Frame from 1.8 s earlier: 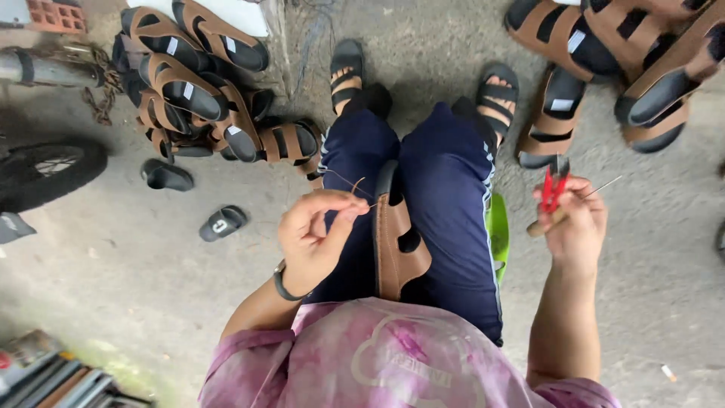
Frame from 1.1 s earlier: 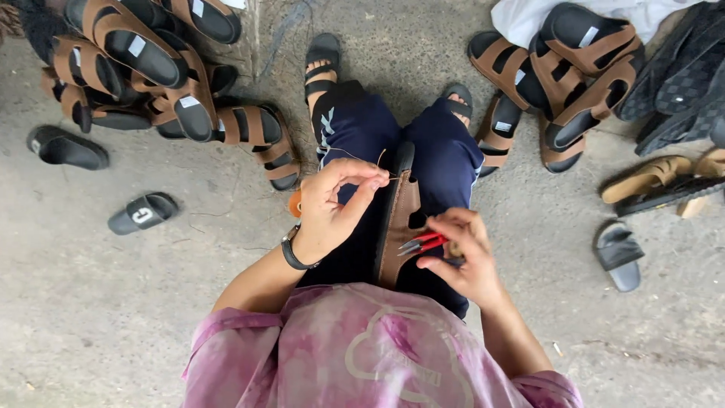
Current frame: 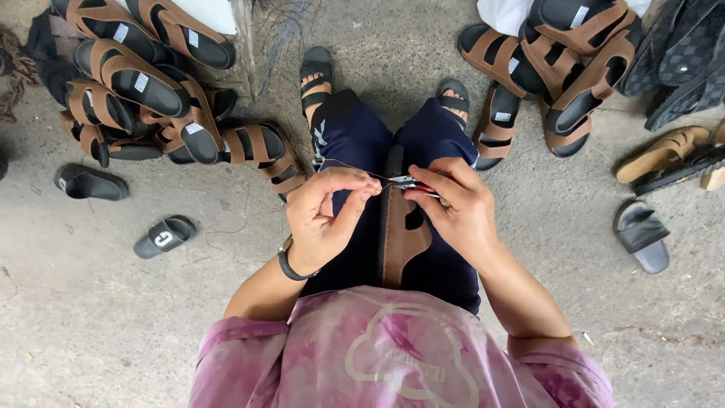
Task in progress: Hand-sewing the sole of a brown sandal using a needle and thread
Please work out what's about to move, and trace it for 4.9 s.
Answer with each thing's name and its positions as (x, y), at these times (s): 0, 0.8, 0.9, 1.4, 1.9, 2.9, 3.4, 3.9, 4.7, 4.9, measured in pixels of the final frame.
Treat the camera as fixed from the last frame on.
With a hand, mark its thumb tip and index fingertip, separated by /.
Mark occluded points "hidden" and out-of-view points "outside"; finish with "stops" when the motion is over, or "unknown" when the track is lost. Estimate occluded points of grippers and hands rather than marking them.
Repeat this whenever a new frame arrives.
brown two-strap sandal: (400, 224) (400, 224) (400, 224) (408, 223) (418, 225) (420, 228) (414, 209) (376, 230) (303, 215) (319, 217)
red thread snips: (412, 187) (452, 190) (444, 197) (449, 201) (440, 183) (437, 185) (498, 175) hidden hidden hidden
wooden-handled sewing awl: hidden (482, 206) (475, 213) (481, 218) (461, 206) (445, 209) hidden hidden hidden (438, 234)
brown sewing thread: (374, 176) (386, 186) (388, 188) (400, 187) (335, 186) (344, 183) (339, 216) hidden hidden hidden
left hand: (370, 187)/(367, 181) (332, 184)/(350, 203) (365, 186)/(376, 181) (401, 194)/(391, 188) (427, 196)/(414, 183) (430, 180)/(428, 175) (431, 258)/(425, 198) (379, 281)/(343, 220) (299, 257)/(269, 227) (293, 259)/(289, 224)
right hand: (407, 189)/(413, 167) (437, 200)/(446, 170) (431, 206)/(437, 178) (439, 212)/(445, 185) (451, 185)/(456, 170) (450, 186)/(450, 175) (507, 177)/(501, 168) (480, 211)/(474, 216) (510, 167)/(511, 155) (392, 212)/(389, 194)

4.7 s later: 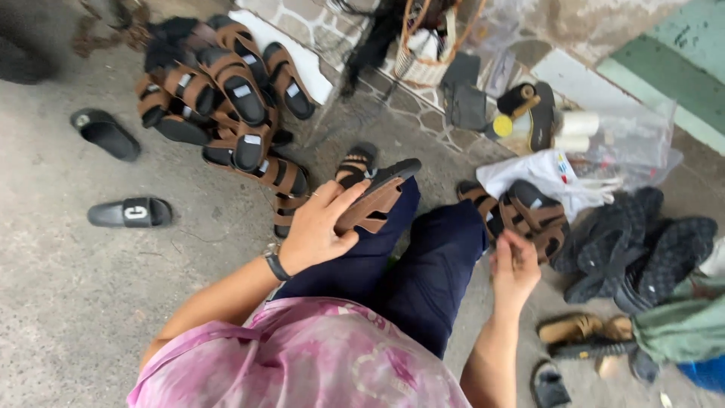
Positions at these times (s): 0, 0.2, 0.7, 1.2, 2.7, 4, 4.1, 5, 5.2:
brown two-strap sandal: (372, 202) (376, 209) (367, 199) (427, 213) (425, 232) (451, 181) (451, 182) (485, 214) (454, 225)
wooden-handled sewing awl: hidden (472, 241) (432, 213) (471, 183) (449, 204) (496, 232) (496, 233) (530, 225) (495, 209)
left hand: (351, 231)/(364, 187) (342, 233)/(370, 196) (335, 213)/(360, 189) (407, 243)/(413, 192) (413, 219)/(420, 191) (395, 167)/(400, 143) (395, 167)/(400, 143) (414, 259)/(422, 217) (451, 246)/(454, 179)
right hand: (503, 243)/(506, 235) (442, 219)/(451, 202) (407, 200)/(406, 184) (440, 173)/(438, 155) (424, 204)/(423, 186) (501, 210)/(513, 199) (501, 210)/(513, 200) (536, 200)/(549, 180) (476, 193)/(478, 167)

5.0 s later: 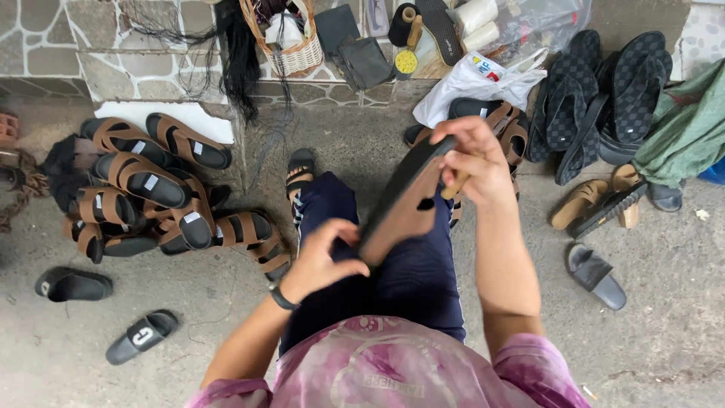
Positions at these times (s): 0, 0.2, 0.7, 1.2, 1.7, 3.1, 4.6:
brown two-strap sandal: (404, 204) (378, 239) (360, 148) (347, 150) (315, 159) (250, 207) (255, 220)
wooden-handled sewing awl: (455, 185) (409, 195) (415, 191) (401, 202) (365, 206) (372, 224) (363, 230)
left hand: (371, 275)/(357, 230) (388, 255)/(367, 174) (353, 163)/(302, 113) (329, 156)/(295, 124) (265, 153)/(276, 138) (214, 211)/(201, 208) (229, 230)/(217, 234)
right hand: (448, 156)/(449, 131) (383, 190)/(370, 164) (415, 156)/(407, 152) (382, 173)/(376, 164) (337, 211)/(354, 174) (354, 210)/(350, 193) (346, 215)/(341, 206)

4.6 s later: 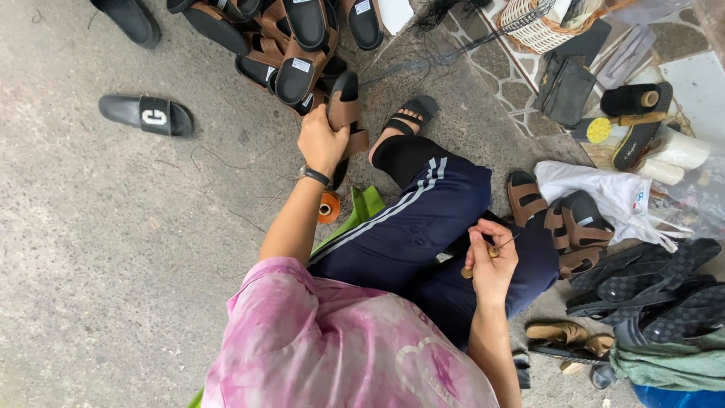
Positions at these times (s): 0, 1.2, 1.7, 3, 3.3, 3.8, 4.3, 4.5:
brown two-strap sandal: (346, 122) (376, 95) stops
brown two-strap sandal: hidden (515, 251) (499, 304) (450, 261) (453, 263) (459, 263) stops
wooden-handled sewing awl: (480, 260) hidden hidden (478, 290) (475, 337) (439, 328) stops
left hand: (345, 128)/(331, 119) (496, 223)/(496, 219) (492, 238)/(487, 231) (415, 318)/(436, 272) (415, 328)/(438, 274) (417, 327)/(442, 281) stops
right hand: (477, 233)/(480, 223) (497, 270)/(516, 254) (520, 296)/(523, 315) (464, 276)/(476, 269) (460, 319)/(479, 309) (450, 346)/(439, 323) (450, 343)/(436, 318) (447, 339)/(434, 314)

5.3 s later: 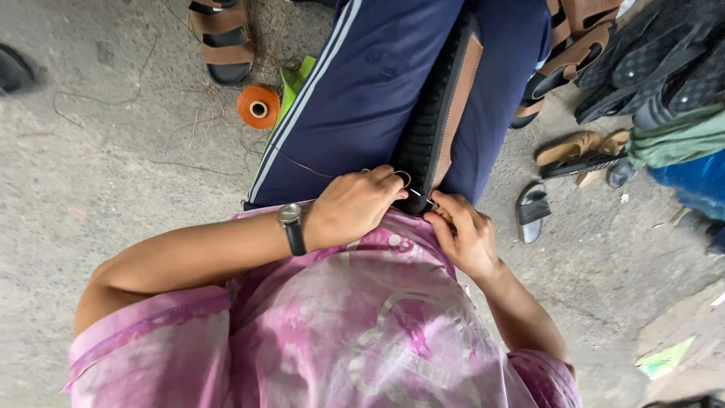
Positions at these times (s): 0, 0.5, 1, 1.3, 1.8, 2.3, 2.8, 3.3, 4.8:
wooden-handled sewing awl: (435, 207) (428, 205) (440, 213) (446, 217) (432, 205) (420, 195) (436, 214) hidden hidden
brown sewing thread: (402, 178) (323, 169) (395, 186) (398, 188) (320, 160) (320, 160) (403, 189) (433, 204) (418, 164)
left hand: (404, 196)/(399, 192) (407, 219)/(388, 221) (391, 200)/(385, 189) (414, 222)/(436, 166) (421, 207)/(430, 163) (418, 210)/(422, 170) (402, 201)/(409, 191) (440, 220)/(443, 219) (482, 108)/(467, 141)

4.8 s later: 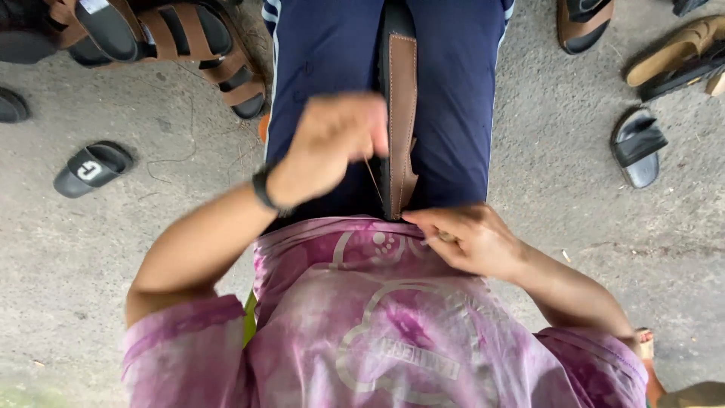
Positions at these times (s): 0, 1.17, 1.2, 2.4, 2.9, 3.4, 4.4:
brown two-strap sandal: (399, 119) (408, 107) (407, 106) (400, 115) (400, 115) (400, 115) (409, 114)
wooden-handled sewing awl: hidden (401, 199) (401, 198) (415, 225) (420, 209) (451, 201) hidden
brown sewing thread: (372, 176) (293, 166) (292, 165) (315, 203) (306, 201) (422, 198) (287, 179)
left hand: (376, 122)/(385, 154) (396, 212)/(385, 175) (391, 211)/(376, 185) (399, 233)/(390, 236) (400, 229)/(378, 235) (378, 220)/(347, 207) (387, 212)/(381, 169)
right hand: (428, 224)/(411, 218) (408, 206)/(408, 194) (410, 207)/(411, 196) (465, 219)/(454, 217) (441, 215)/(428, 209) (487, 233)/(473, 210) (436, 207)/(402, 190)

